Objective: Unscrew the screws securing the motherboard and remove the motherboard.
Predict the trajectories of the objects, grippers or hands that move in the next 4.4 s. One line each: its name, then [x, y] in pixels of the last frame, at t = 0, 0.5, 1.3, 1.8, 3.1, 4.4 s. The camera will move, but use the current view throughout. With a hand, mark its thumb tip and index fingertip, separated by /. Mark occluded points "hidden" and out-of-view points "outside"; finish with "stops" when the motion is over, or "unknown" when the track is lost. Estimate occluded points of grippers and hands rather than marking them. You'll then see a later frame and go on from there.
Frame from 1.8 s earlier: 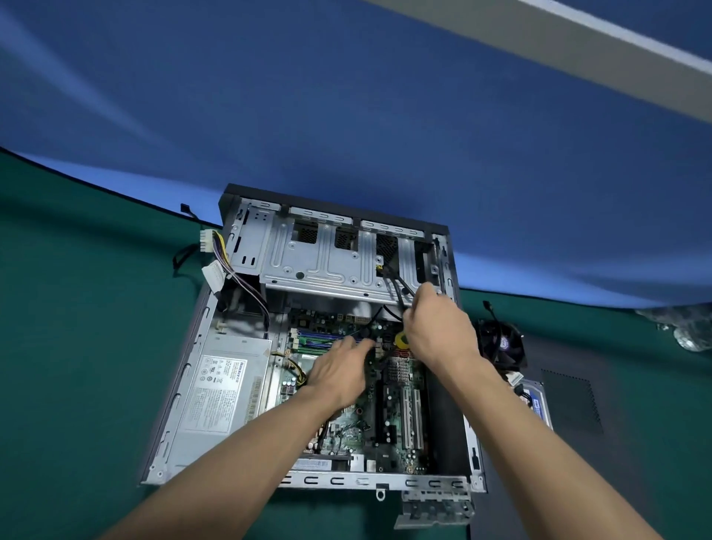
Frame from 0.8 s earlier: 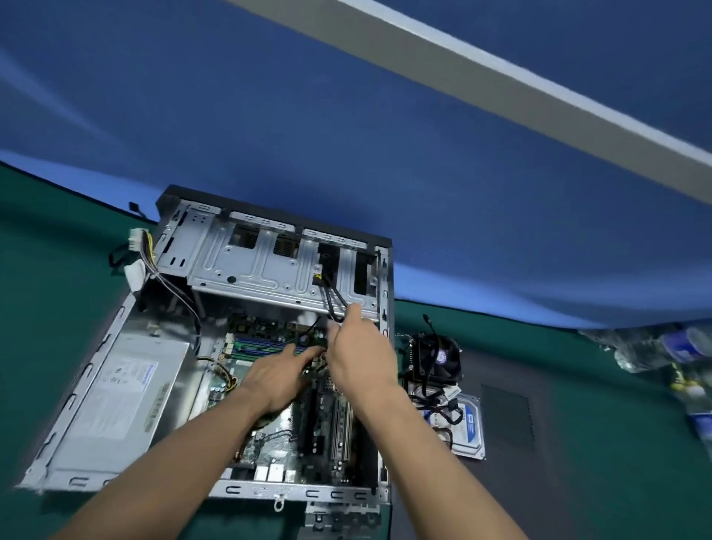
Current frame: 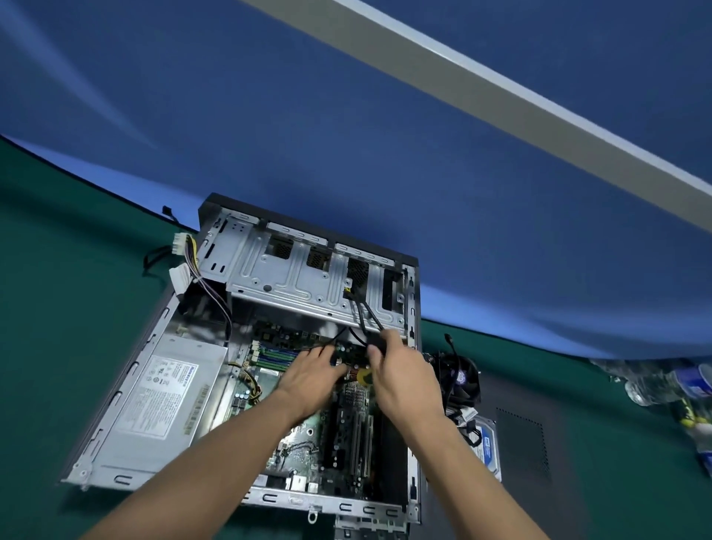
yellow and green screwdriver: [365, 376] [361, 373] [360, 369] [365, 372] [376, 373] [395, 372]
right hand: [368, 342]/[378, 336] [363, 351]/[375, 331] [362, 349]/[377, 340] [368, 351]/[382, 342] [384, 352]/[391, 347] [407, 368]/[415, 356]

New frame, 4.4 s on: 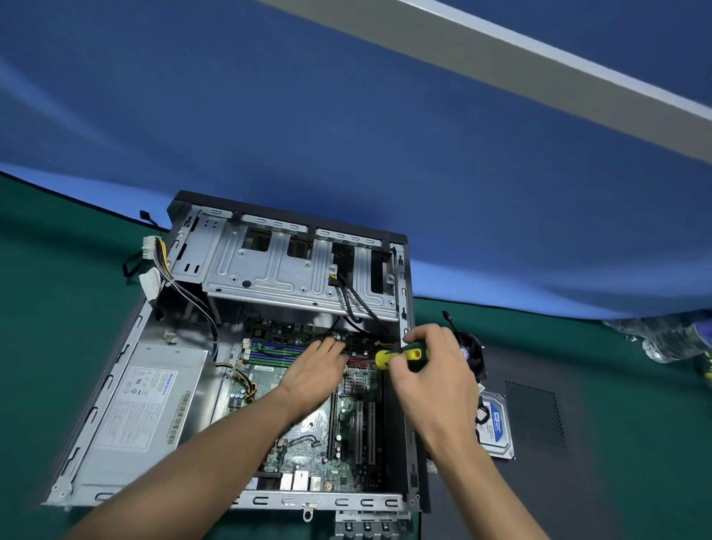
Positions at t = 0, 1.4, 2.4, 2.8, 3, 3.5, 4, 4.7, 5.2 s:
yellow and green screwdriver: [384, 359] [394, 385] [430, 370] [455, 376] [481, 391] [424, 366] [397, 360] [430, 366] [409, 346]
small silver screw: hidden [328, 354] [402, 373] [433, 380] hidden hidden hidden hidden hidden
left hand: [327, 365]/[337, 354] [327, 367]/[333, 372] [399, 371]/[408, 370] [428, 377]/[442, 398] [418, 364]/[424, 385] [419, 351]/[427, 373] [421, 344]/[425, 368] [438, 356]/[440, 336] [390, 342]/[378, 337]
right hand: [397, 352]/[403, 340] [424, 437]/[424, 420] [405, 365]/[408, 365] [437, 370]/[437, 380] [461, 386]/[458, 394] [412, 358]/[407, 368] [392, 358]/[391, 369] [419, 372]/[431, 386] [429, 350]/[440, 332]

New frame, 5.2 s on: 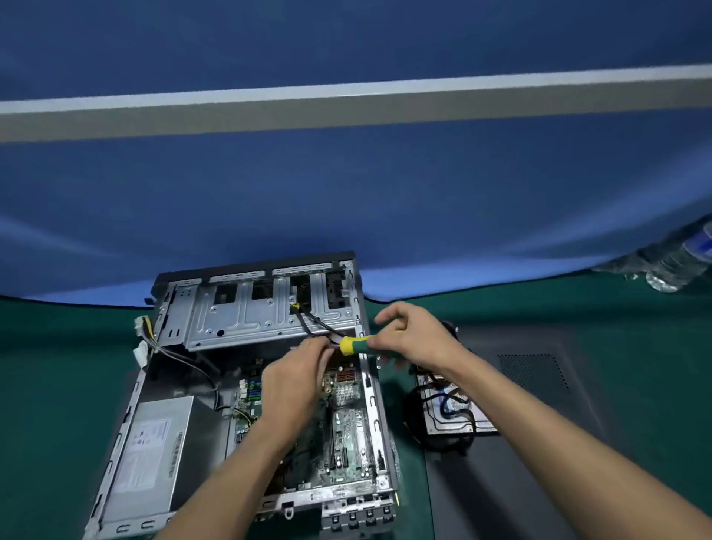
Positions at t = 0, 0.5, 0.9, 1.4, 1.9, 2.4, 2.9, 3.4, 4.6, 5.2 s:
yellow and green screwdriver: [349, 346] [320, 358] [336, 357] [337, 367] [335, 369] [343, 362] [328, 364] [335, 365] [336, 365] [333, 360]
left hand: [334, 347]/[329, 346] [295, 377]/[302, 365] [300, 399]/[315, 386] [298, 410]/[310, 411] [296, 409]/[308, 415] [294, 410]/[306, 414] [298, 413]/[306, 419] [300, 415]/[309, 417] [305, 402]/[315, 401] [345, 382]/[345, 369]
right hand: [366, 345]/[375, 327] [325, 335]/[331, 332] [335, 333]/[343, 330] [332, 342]/[342, 341] [331, 342]/[341, 342] [343, 320]/[359, 331] [317, 337]/[330, 333] [320, 334]/[339, 328] [324, 332]/[341, 328] [324, 334]/[329, 328]

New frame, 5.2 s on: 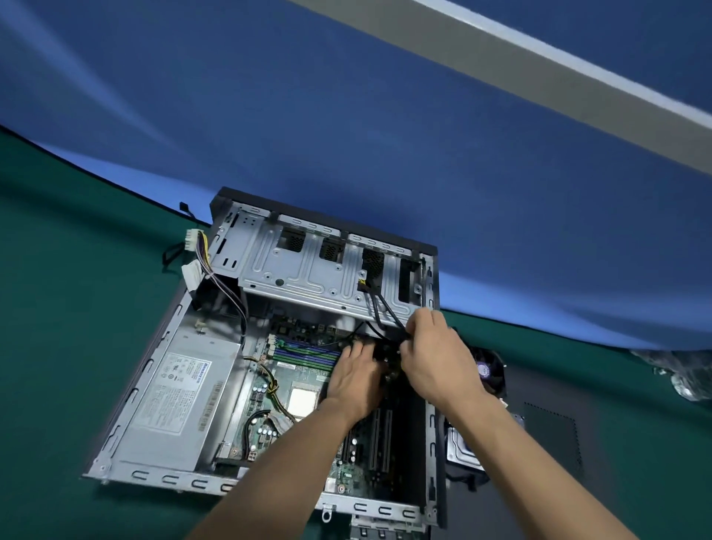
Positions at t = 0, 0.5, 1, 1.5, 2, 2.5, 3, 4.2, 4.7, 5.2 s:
yellow and green screwdriver: [405, 363] [406, 361] [402, 356] [410, 351] [426, 349] [428, 355] [428, 352] [439, 360] [439, 381] [439, 384]
left hand: [379, 378]/[381, 363] [389, 378]/[384, 372] [382, 376]/[385, 368] [384, 371]/[388, 364] [386, 366]/[386, 349] [380, 378]/[390, 363] [379, 371]/[388, 366] [393, 372]/[404, 349] [382, 378]/[390, 363] [392, 374]/[393, 355]
right hand: [405, 332]/[409, 327] [405, 325]/[410, 324] [399, 336]/[405, 324] [403, 345]/[409, 332] [430, 345]/[439, 332] [433, 353]/[441, 341] [434, 350]/[446, 340] [452, 364]/[466, 355] [460, 424]/[459, 393] [449, 409]/[453, 386]

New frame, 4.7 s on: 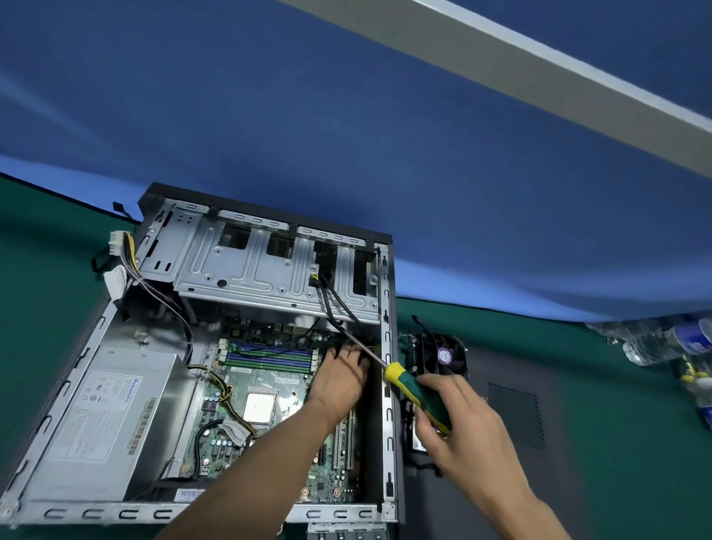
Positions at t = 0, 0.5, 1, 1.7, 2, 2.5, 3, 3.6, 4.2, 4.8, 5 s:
yellow and green screwdriver: [394, 373] [395, 376] [391, 370] [436, 344] [450, 345] [409, 373] [384, 367] [440, 387] [374, 401] [342, 464] [333, 461]
small silver screw: hidden hidden hidden [400, 343] [419, 345] hidden hidden hidden hidden hidden hidden
left hand: [344, 374]/[352, 356] [354, 368]/[355, 349] [347, 385]/[355, 359] [396, 342]/[405, 360] [414, 344]/[424, 360] [398, 352]/[402, 371] [390, 349]/[399, 370] [410, 349]/[408, 322] [348, 413]/[344, 428] [301, 443]/[307, 453] [297, 445]/[300, 458]
right hand: [415, 415]/[414, 384] [405, 400]/[409, 376] [398, 401]/[406, 390] [401, 341]/[402, 346] [418, 344]/[425, 355] [392, 370]/[391, 381] [382, 369]/[380, 379] [414, 388]/[435, 409] [395, 379]/[409, 367] [353, 435]/[360, 440] [345, 431]/[352, 436]

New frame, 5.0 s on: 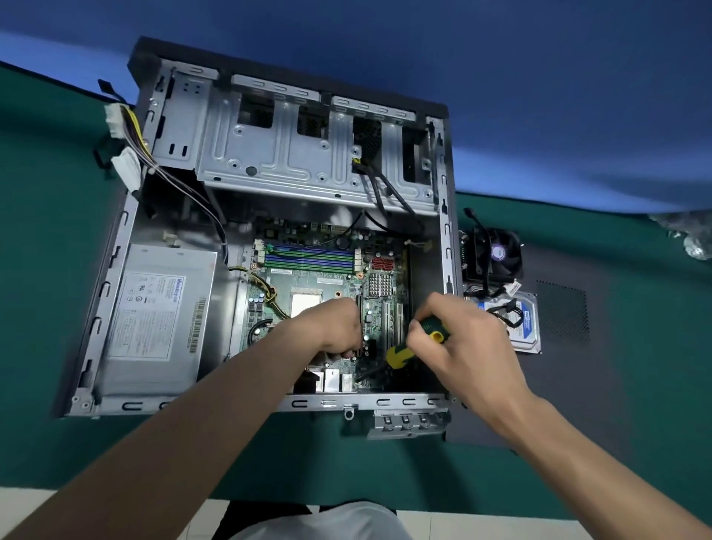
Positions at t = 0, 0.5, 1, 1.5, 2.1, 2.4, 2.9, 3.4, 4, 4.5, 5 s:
left hand: [348, 342]/[352, 353] [346, 335]/[350, 347] [346, 335]/[355, 346] [348, 326]/[357, 338] [354, 323]/[355, 336] [352, 325]/[352, 338] [352, 324]/[355, 337] [356, 323]/[366, 331] [356, 323]/[366, 332] [355, 346]/[363, 355] [355, 357]/[349, 357]
right hand: [410, 328]/[418, 333] [417, 324]/[425, 330] [413, 326]/[424, 331] [389, 313]/[433, 325] [380, 323]/[399, 325] [398, 333]/[409, 325] [396, 340]/[394, 325] [398, 344]/[403, 321] [390, 327]/[395, 314] [381, 335]/[396, 314] [392, 350]/[392, 323]

